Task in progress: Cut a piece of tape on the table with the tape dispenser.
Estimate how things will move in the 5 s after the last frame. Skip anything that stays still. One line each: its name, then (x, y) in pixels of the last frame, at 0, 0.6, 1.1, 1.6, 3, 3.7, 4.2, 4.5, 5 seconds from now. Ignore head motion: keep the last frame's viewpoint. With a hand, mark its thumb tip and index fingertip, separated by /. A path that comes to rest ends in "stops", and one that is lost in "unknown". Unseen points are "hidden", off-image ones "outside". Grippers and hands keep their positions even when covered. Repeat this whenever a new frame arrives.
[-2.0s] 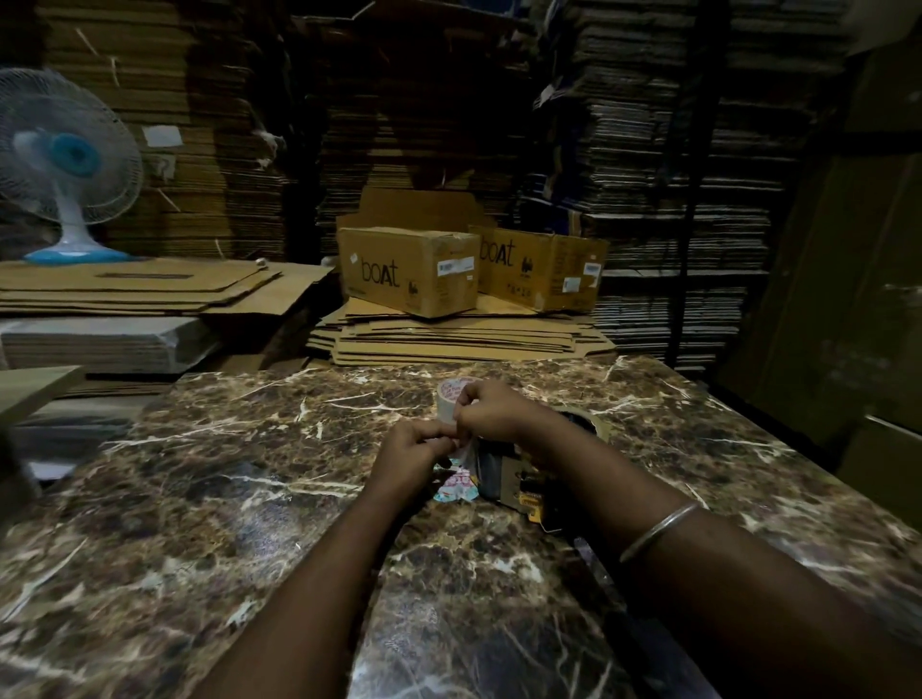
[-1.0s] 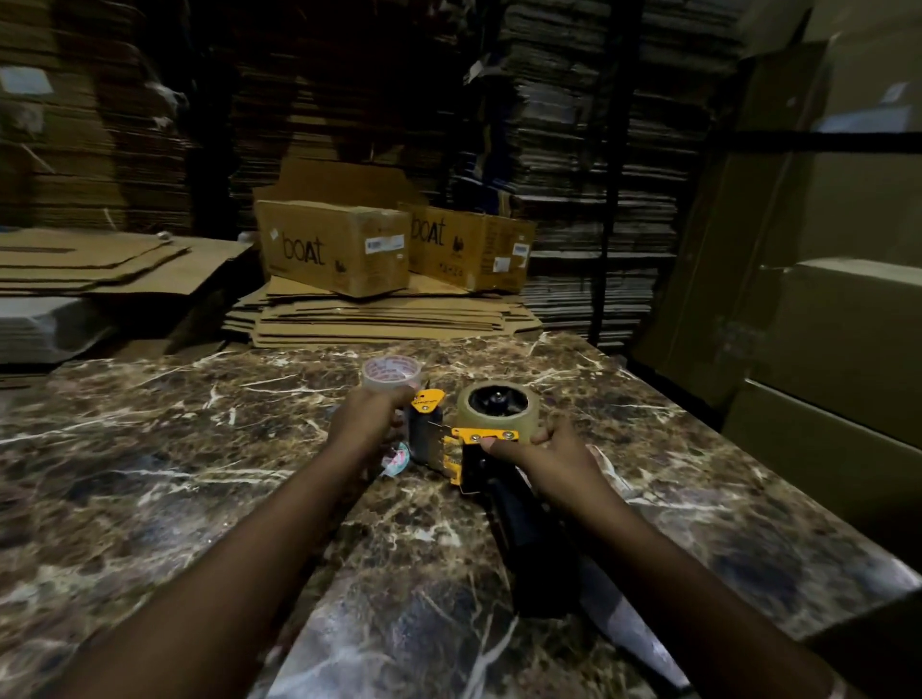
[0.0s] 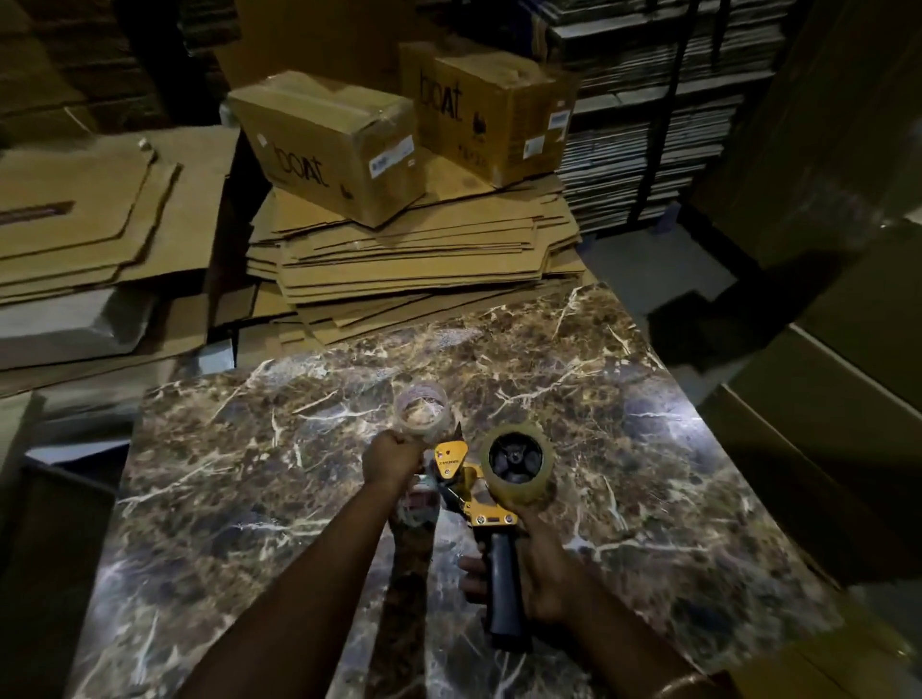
yellow and black tape dispenser with tape roll: (493, 497) (483, 479) (437, 518) (412, 515) (398, 550) (426, 553) (416, 549) (434, 571) (463, 616)
left hand: (431, 444)/(421, 457) (409, 463)/(404, 485) (359, 519)/(357, 527) (357, 503)/(321, 520) (351, 537)/(346, 513) (355, 535)/(361, 521) (374, 583)/(389, 547) (385, 583)/(388, 543) (394, 574)/(386, 537)
right hand: (502, 504)/(471, 548) (488, 488)/(481, 544) (456, 536)/(460, 572) (416, 547)/(433, 572) (401, 544)/(438, 584) (434, 550)/(463, 580) (432, 548)/(466, 619) (452, 566)/(476, 612) (482, 622)/(512, 632)

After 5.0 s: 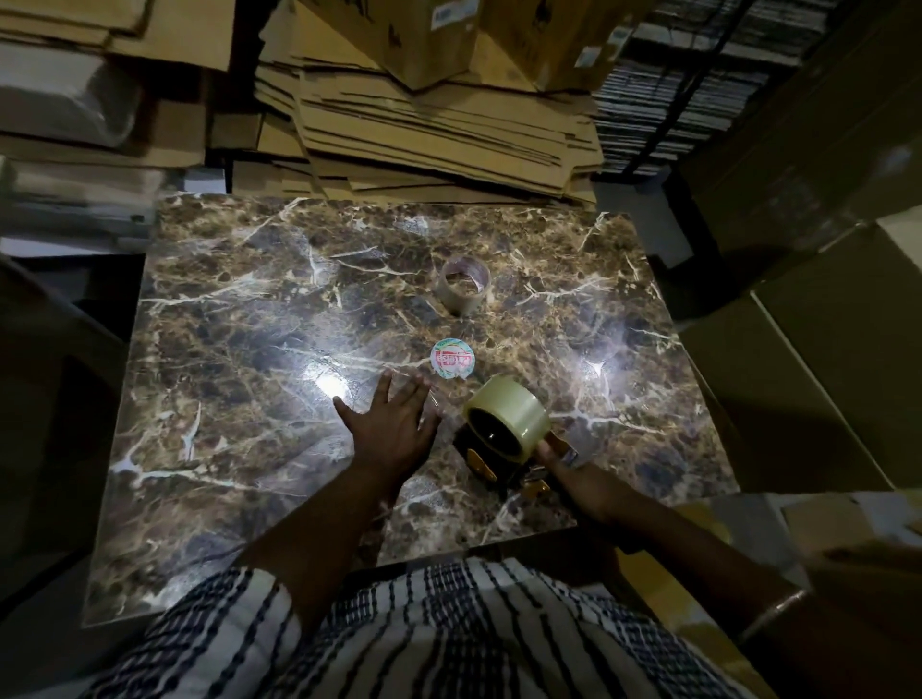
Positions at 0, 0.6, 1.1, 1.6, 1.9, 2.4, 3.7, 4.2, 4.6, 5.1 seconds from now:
yellow and black tape dispenser with tape roll: (506, 440) (508, 444) (526, 461) (510, 454) (493, 448) (487, 447) (481, 442) (491, 446) (493, 452) (536, 446)
left hand: (438, 407)/(424, 381) (448, 418)/(421, 380) (473, 426)/(421, 384) (474, 435)/(423, 386) (446, 430)/(423, 386) (453, 431)/(423, 384) (461, 429)/(455, 391) (456, 424)/(454, 387) unknown
right hand: (538, 437)/(536, 459) (541, 447)/(539, 487) (557, 468)/(560, 520) (548, 463)/(547, 497) (525, 445)/(543, 485) (526, 445)/(543, 467) (520, 451)/(533, 446) (532, 460)/(561, 475) (538, 442)/(572, 476) (580, 471)/(608, 487)

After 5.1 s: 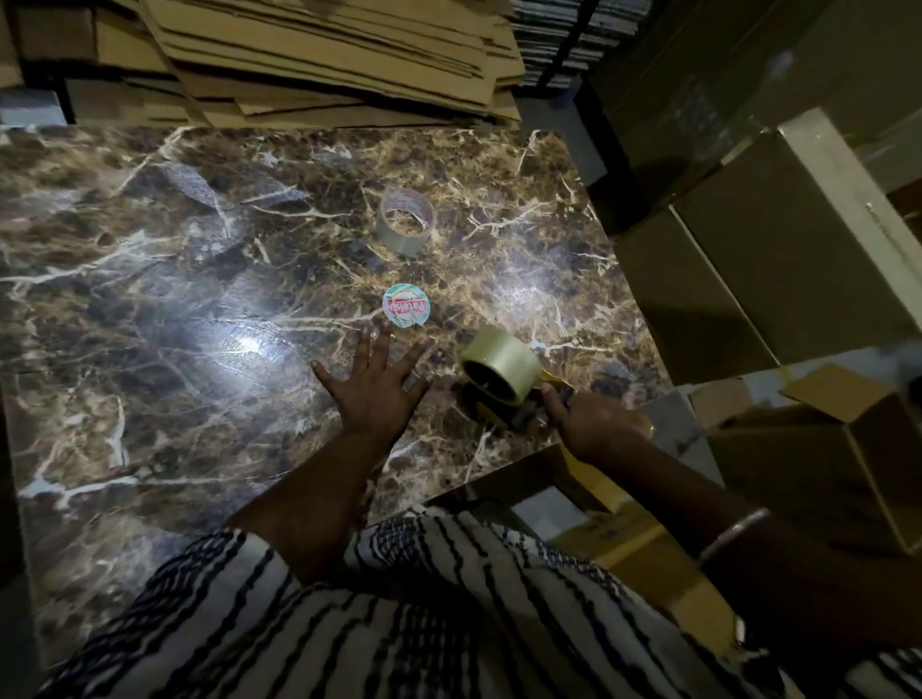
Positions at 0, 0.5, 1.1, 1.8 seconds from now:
yellow and black tape dispenser with tape roll: (507, 382) (615, 394) (567, 326) (552, 289)
left hand: (429, 376)/(419, 338) (431, 377)/(421, 338) (432, 378)/(420, 341) (433, 374)/(383, 341)
right hand: (554, 399)/(577, 408) (649, 418)/(650, 462) (603, 330)/(568, 359) (574, 291)/(565, 344)

